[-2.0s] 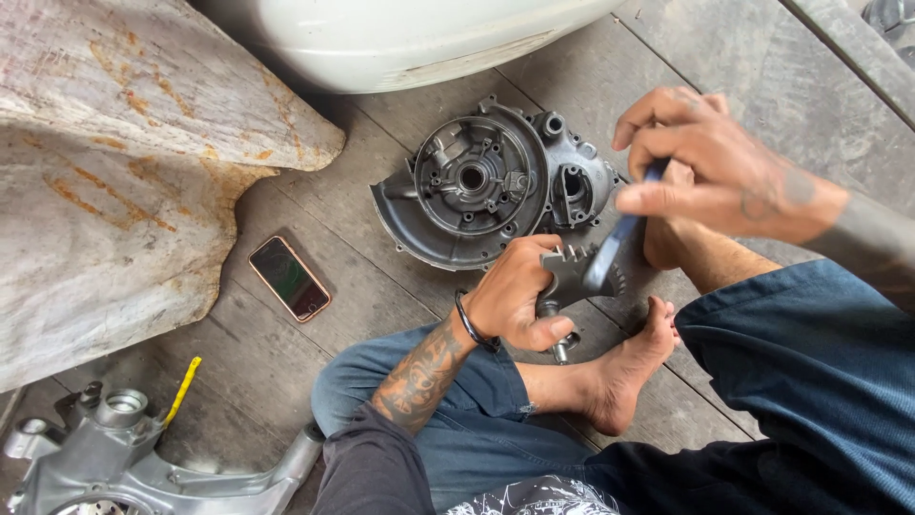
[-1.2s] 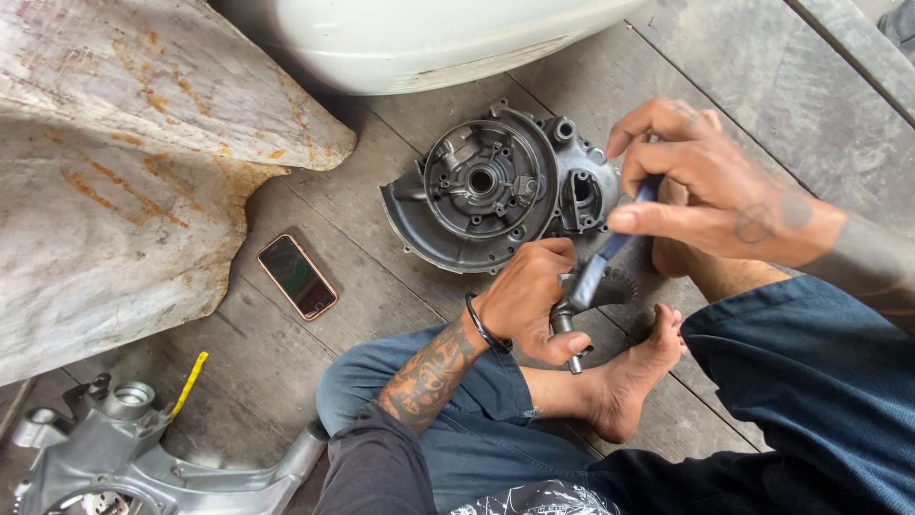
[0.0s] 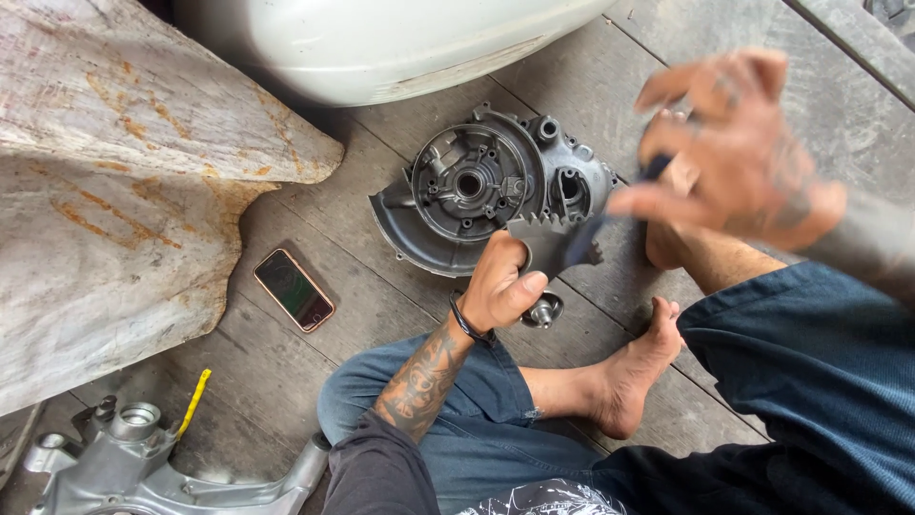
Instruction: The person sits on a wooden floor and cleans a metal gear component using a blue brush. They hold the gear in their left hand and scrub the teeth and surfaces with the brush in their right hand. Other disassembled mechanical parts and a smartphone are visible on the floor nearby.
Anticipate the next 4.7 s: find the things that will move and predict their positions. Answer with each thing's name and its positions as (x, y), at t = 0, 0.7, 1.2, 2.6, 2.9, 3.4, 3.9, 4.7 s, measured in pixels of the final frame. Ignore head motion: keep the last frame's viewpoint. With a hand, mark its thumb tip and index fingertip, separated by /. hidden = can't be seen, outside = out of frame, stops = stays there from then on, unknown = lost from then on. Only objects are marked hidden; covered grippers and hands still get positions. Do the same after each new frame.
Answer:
toothed metal sector gear with shaft: (546, 250) (560, 250) (561, 242) (543, 235) (522, 212) (532, 229) (545, 245) (482, 183)
blue brush: (618, 207) (601, 181) (594, 170) (583, 190) (591, 198) (582, 222) (591, 221) (596, 179)
left hand: (541, 271)/(546, 272) (556, 252)/(522, 269) (536, 250)/(520, 265) (531, 274)/(571, 224) (574, 272)/(558, 203) (594, 294)/(556, 193) (597, 300)/(555, 200) (487, 223)/(526, 215)
right hand: (611, 202)/(662, 153) (582, 196)/(641, 139) (567, 186)/(622, 135) (566, 199)/(621, 161) (594, 190)/(645, 182) (580, 224)/(611, 208) (588, 212)/(627, 210) (612, 166)/(618, 178)

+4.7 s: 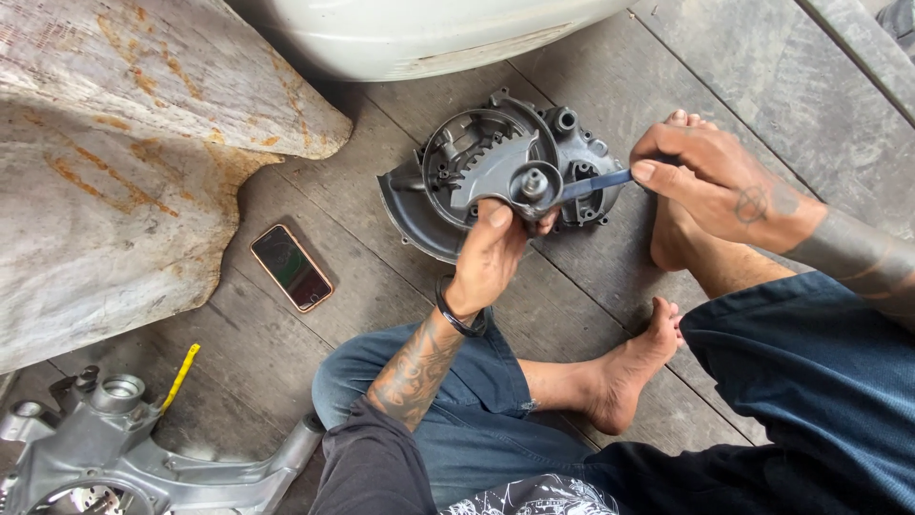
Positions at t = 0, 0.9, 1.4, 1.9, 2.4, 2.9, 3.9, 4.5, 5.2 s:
toothed metal sector gear with shaft: (503, 175) (553, 189) (569, 235) (575, 243) (557, 241) (560, 251) (556, 252) (563, 266) (580, 275)
blue brush: (618, 179) (621, 194) (640, 184) (652, 181) (644, 238) (658, 242) (656, 255) (654, 199) (651, 201)
left hand: (506, 215)/(544, 210) (550, 239)/(570, 244) (561, 279)/(618, 245) (593, 291)/(580, 283) (585, 284)/(584, 267) (589, 296)/(582, 270) (584, 292)/(580, 263) (587, 303)/(572, 277) (599, 315)/(580, 289)
right hand: (637, 166)/(639, 179) (645, 182)/(652, 171) (656, 183)/(660, 177) (675, 177)/(670, 170) (660, 232)/(672, 206) (662, 241)/(688, 203) (646, 252)/(688, 207) (645, 228)/(682, 180) (643, 222)/(685, 185)

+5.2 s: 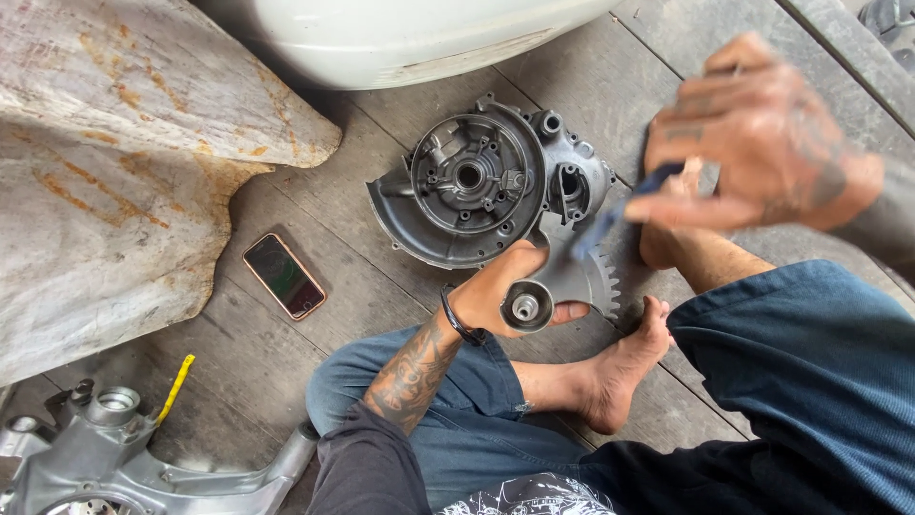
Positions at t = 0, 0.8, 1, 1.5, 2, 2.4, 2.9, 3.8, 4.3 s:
toothed metal sector gear with shaft: (566, 275) (586, 278) (587, 274) (582, 266) (571, 259) (574, 243) (565, 268) (530, 253) (523, 217)
blue brush: (632, 200) (627, 201) (630, 184) (625, 159) (615, 202) (643, 145) (617, 216) (639, 183) (645, 174)
left hand: (586, 314)/(567, 289) (595, 317)/(582, 299) (595, 315)/(587, 293) (550, 305)/(552, 281) (547, 262)/(580, 201) (542, 242)/(575, 195) (547, 232)/(574, 217) (539, 250)/(526, 237) (570, 239)/(555, 215)
right hand: (624, 221)/(664, 183) (612, 208)/(669, 167) (612, 214)/(663, 174) (625, 179)/(662, 156) (617, 198)/(671, 191) (637, 157)/(675, 157) (624, 216)/(660, 217) (641, 175)/(668, 203) (651, 182)/(667, 175)

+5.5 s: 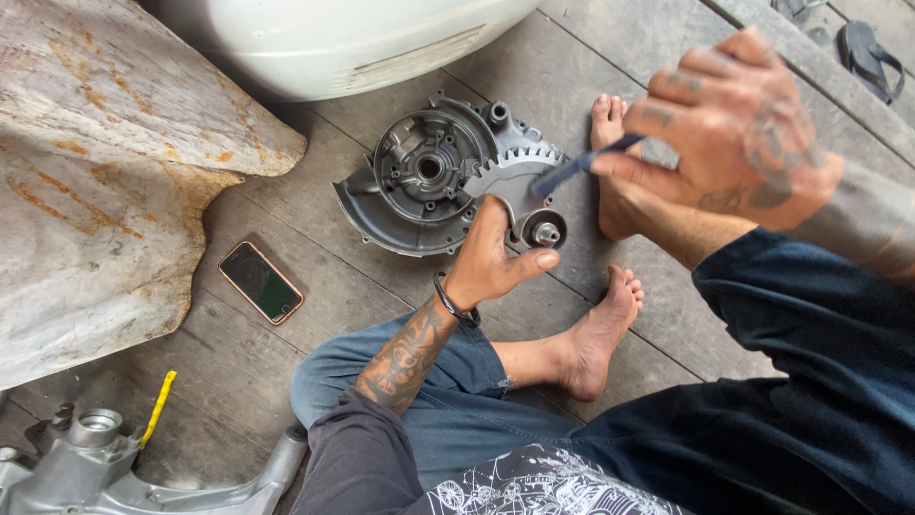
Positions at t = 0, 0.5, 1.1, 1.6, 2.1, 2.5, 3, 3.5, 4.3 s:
toothed metal sector gear with shaft: (520, 192) (538, 211) (549, 215) (539, 211) (553, 223) (547, 227) (549, 228) (540, 221) (560, 219)
blue brush: (595, 157) (576, 190) (582, 157) (577, 178) (577, 196) (597, 181) (593, 173) (579, 211) (600, 210)
left hand: (555, 253)/(545, 189) (581, 271)/(544, 238) (586, 276)/(557, 218) (587, 269)/(527, 182) (587, 284)/(529, 209) (591, 288)/(545, 204) (590, 287)/(552, 211) (590, 280)/(531, 179) (598, 289)/(563, 195)
right hand: (585, 165)/(635, 130) (570, 189)/(599, 134) (572, 182)/(611, 154) (563, 192)/(608, 161) (568, 207)/(608, 176) (582, 196)/(636, 167) (579, 193)/(632, 163) (585, 214)/(612, 189) (601, 224)/(620, 211)

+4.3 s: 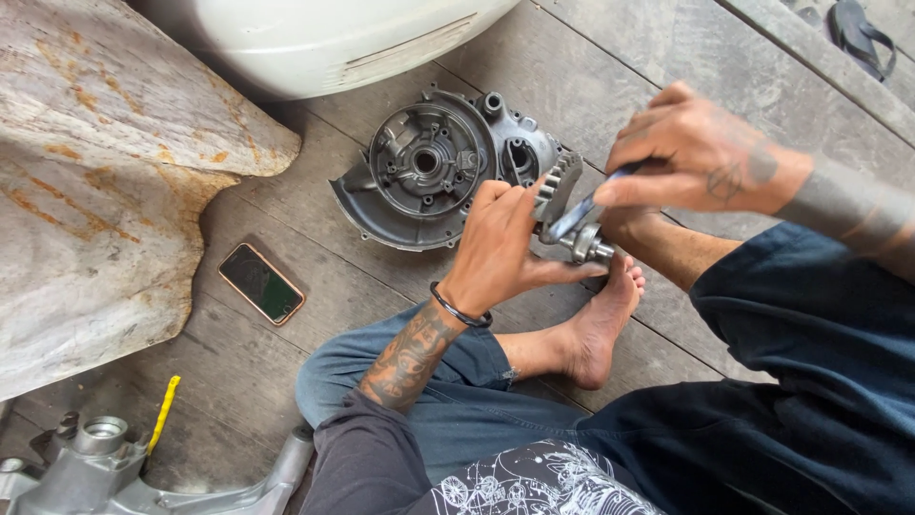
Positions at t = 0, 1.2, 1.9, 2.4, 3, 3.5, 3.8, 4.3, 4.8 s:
toothed metal sector gear with shaft: (560, 205) (539, 175) (548, 204) (526, 208) (520, 199) (532, 214) (546, 230) (548, 239) (545, 238)
blue brush: (600, 193) (594, 188) (639, 124) (630, 173) (641, 131) (634, 145) (642, 144) (621, 193) (613, 230)
left hand: (602, 273)/(562, 179) (522, 199)/(566, 207) (539, 261)/(562, 200) (509, 264)/(544, 204) (506, 249)/(539, 186) (517, 268)/(549, 223) (529, 298)/(532, 248) (531, 310)/(543, 254) (524, 313)/(529, 253)
right hand: (602, 207)/(621, 193) (584, 201)/(618, 167) (628, 143)/(678, 134) (622, 186)/(662, 162) (629, 165)/(687, 144) (622, 174)/(672, 152) (626, 175)/(669, 153) (611, 203)/(663, 174) (600, 216)/(655, 191)

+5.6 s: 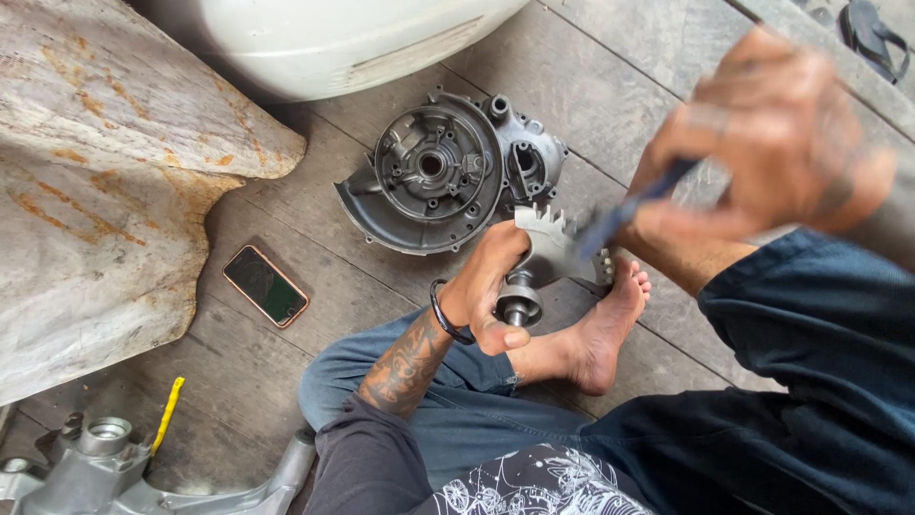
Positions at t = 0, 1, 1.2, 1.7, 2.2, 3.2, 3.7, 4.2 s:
toothed metal sector gear with shaft: (549, 255) (538, 261) (532, 262) (514, 278) (513, 271) (510, 241) (520, 245) (523, 240)
blue brush: (640, 199) (590, 298) (583, 303) (587, 321) (586, 321) (587, 288) (581, 269) (581, 257)
left hand: (523, 330)/(533, 264) (489, 327)/(551, 260) (482, 327)/(548, 259) (460, 325)/(542, 257) (442, 311)/(538, 245) (469, 316)/(525, 229) (492, 323)/(531, 242) (562, 310)/(516, 242)
right hand: (620, 214)/(657, 175) (607, 376)/(539, 187) (601, 384)/(537, 188) (611, 407)/(528, 203) (604, 407)/(532, 203) (596, 377)/(542, 191) (584, 354)/(542, 184) (570, 338)/(539, 178)

